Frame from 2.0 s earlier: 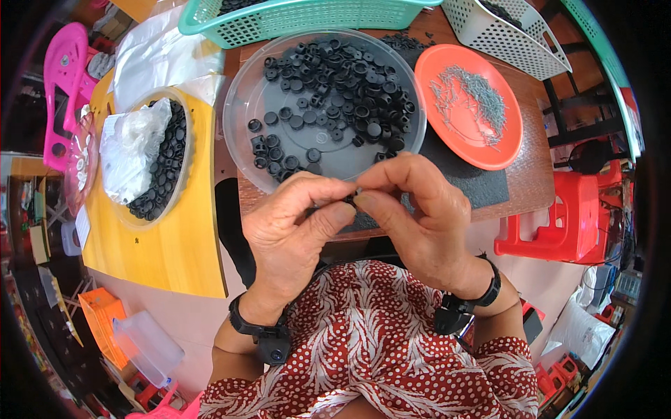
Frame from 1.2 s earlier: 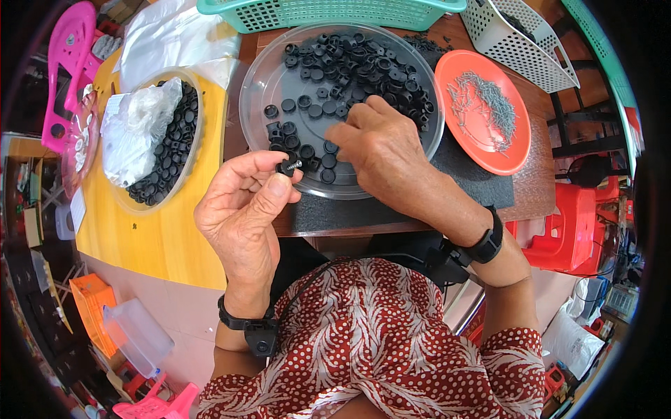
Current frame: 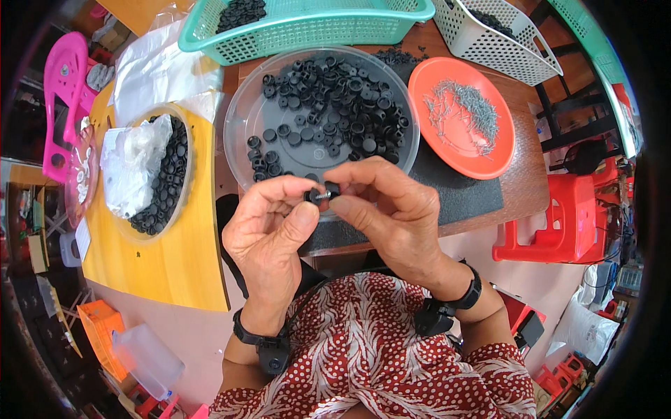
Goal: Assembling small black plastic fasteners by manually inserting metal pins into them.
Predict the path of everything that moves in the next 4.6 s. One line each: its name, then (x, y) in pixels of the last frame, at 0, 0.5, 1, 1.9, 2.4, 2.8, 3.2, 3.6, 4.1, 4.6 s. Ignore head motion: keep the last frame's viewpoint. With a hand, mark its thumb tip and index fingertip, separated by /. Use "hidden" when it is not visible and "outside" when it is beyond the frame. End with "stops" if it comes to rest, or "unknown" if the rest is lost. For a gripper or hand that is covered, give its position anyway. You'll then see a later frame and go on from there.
small black plastic plunger cap: (312, 196) (322, 197) (330, 202) (339, 197) (340, 199) (342, 201) (327, 204) (320, 205) (324, 209) (325, 210)
black plastic fastener housing: (332, 190) (345, 194) (358, 195) (355, 193) (355, 193) (354, 192) (338, 195) (329, 198) stops
small metal spring: (324, 196) (333, 197) (343, 200) (351, 195) (352, 195) hidden hidden hidden hidden hidden
left hand: (316, 208)/(300, 182) (321, 209)/(312, 185) (332, 212)/(319, 185) (343, 208)/(329, 189) (345, 208)/(333, 192) (347, 208)/(336, 194) (334, 212)/(319, 192) (332, 215)/(311, 185) (336, 219)/(314, 185) (334, 218)/(320, 189)
right hand: (337, 208)/(336, 180) (351, 212)/(349, 181) (368, 207)/(358, 175) (368, 194)/(356, 177) (368, 196)/(356, 176) (368, 195)/(356, 176) (353, 194)/(340, 182) (346, 196)/(336, 184) (346, 202)/(338, 189) (347, 199)/(340, 190)

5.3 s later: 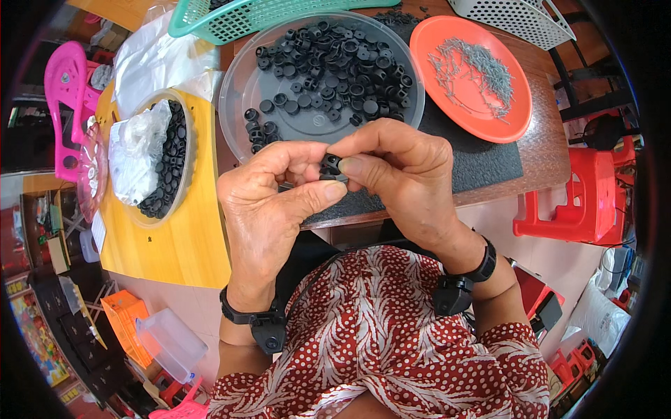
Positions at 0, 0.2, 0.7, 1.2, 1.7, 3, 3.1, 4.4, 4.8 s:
small black plastic plunger cap: (328, 174) (330, 175) (335, 172) (338, 177) (363, 143) hidden hidden hidden hidden
black plastic fastener housing: (331, 164) (334, 168) (338, 168) (342, 175) (364, 143) hidden hidden hidden hidden
small black plastic plunger cap: hidden hidden hidden hidden hidden hidden hidden (334, 177) (311, 169)
left hand: (339, 186)/(323, 154) (343, 191)/(326, 156) (355, 191)/(330, 160) (357, 191)/(325, 177) (355, 187)/(337, 158) (335, 131)/(327, 119) (337, 130)/(328, 119) (342, 189)/(327, 166) (311, 179)/(302, 162)
right hand: (348, 163)/(340, 154) (351, 166)/(343, 158) (358, 164)/(353, 159) (359, 168)/(355, 170) (388, 146)/(373, 123) outside outside (347, 173)/(351, 156) (445, 118)/(446, 107)

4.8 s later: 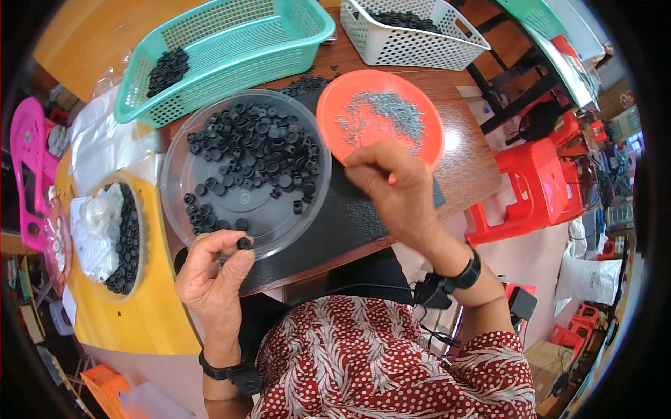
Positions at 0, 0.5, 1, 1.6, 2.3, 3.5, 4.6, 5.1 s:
small black plastic plunger cap: (244, 243) (252, 241) (261, 241) (257, 240) (250, 241) (245, 246) (253, 262) (211, 254)
small metal spring: hidden hidden hidden hidden hidden (269, 223) hidden (217, 248)
left hand: (246, 251)/(236, 238) (257, 248)/(244, 234) (269, 250)/(258, 237) (255, 252)/(250, 237) (255, 248)/(242, 233) (251, 258)/(235, 232) (260, 271)/(246, 251) (212, 262)/(200, 247)
right hand: (357, 174)/(355, 164) (379, 146)/(370, 141) (383, 148)/(377, 145) (386, 144)/(388, 143) (382, 152)/(381, 148) (276, 232)/(270, 214) (270, 265)/(261, 255) (262, 220)/(241, 209)

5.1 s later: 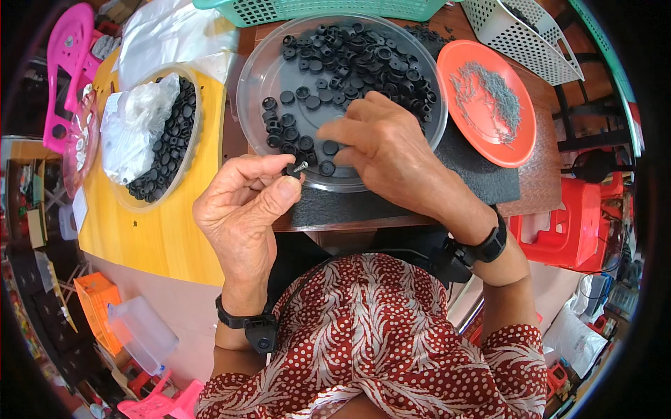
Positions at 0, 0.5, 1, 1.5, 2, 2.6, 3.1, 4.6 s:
small black plastic plunger cap: (292, 171) (302, 172) (332, 170) (342, 173) (344, 171) (343, 172) (347, 173) (350, 175)
small metal spring: (302, 166) (313, 169) (347, 166) (357, 168) (356, 165) hidden hidden hidden
black plastic fastener housing: hidden (341, 138) (361, 159) (361, 163) stops
left hand: (294, 180)/(278, 159) (306, 183)/(290, 158) (338, 183)/(319, 151) (352, 186)/(330, 156) (356, 184)/(333, 158) (354, 183)/(334, 160) (358, 183)/(337, 158) (365, 188)/(348, 150)
right hand: (350, 151)/(333, 131) (354, 147)/(352, 131) (374, 171)/(359, 139) (374, 174)/(361, 145) (370, 176)/(360, 146) (369, 175)/(358, 148) (373, 164)/(363, 144) (372, 167)/(368, 150)

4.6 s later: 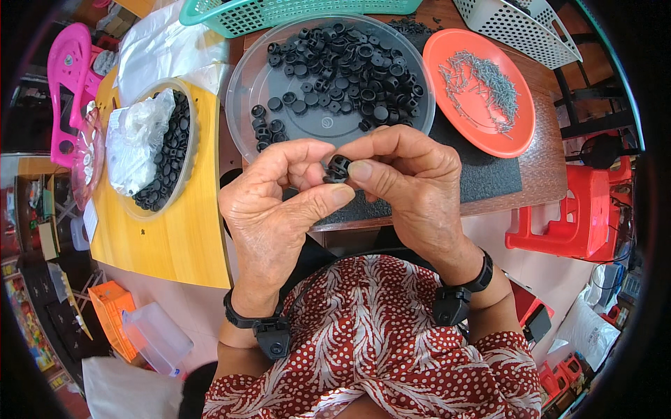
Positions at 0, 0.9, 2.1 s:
left hand: (348, 189)/(327, 153) (342, 197)/(326, 164) (355, 195)/(323, 177)
right hand: (354, 167)/(348, 151) (347, 179)/(341, 163) (353, 182)/(350, 170)

